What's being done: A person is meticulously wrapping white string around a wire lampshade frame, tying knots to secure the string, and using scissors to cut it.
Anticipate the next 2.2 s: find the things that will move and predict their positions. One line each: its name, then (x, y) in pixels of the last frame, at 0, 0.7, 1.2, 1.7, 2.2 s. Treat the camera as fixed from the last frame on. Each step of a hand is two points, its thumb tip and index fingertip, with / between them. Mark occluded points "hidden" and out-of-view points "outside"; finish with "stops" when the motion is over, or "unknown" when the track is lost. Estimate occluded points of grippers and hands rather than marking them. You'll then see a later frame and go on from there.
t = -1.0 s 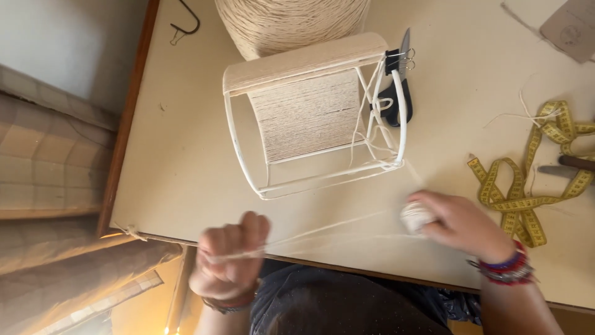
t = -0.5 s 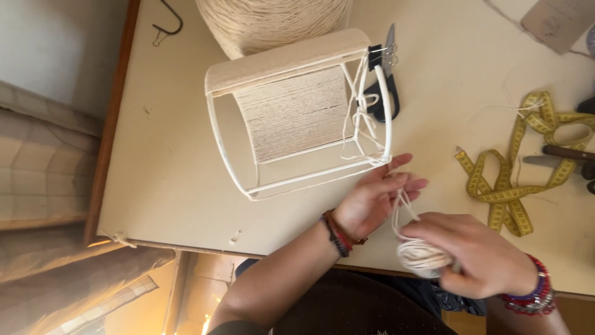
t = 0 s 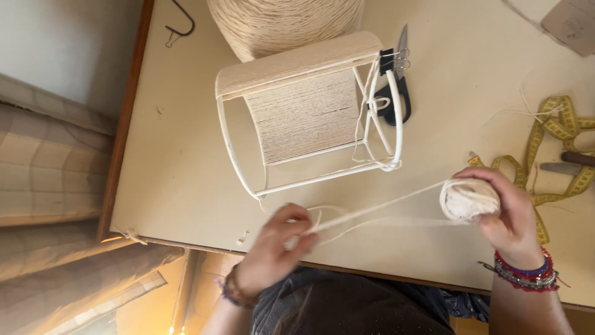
small ball of white string: (468, 199) (202, 234) (227, 173) (264, 149) (318, 163)
wire lampshade frame partly wrapped in string: (309, 114) (309, 114) (309, 113) (311, 123) (297, 107)
left hand: (318, 237)/(311, 245) (213, 240)/(216, 218) (241, 181)/(239, 157) (276, 161)/(279, 138) (317, 178)/(346, 153)
right hand: (471, 213)/(460, 179) (425, 207)/(405, 209) (409, 133)/(361, 142) (403, 167)/(356, 187) (385, 143)/(351, 143)

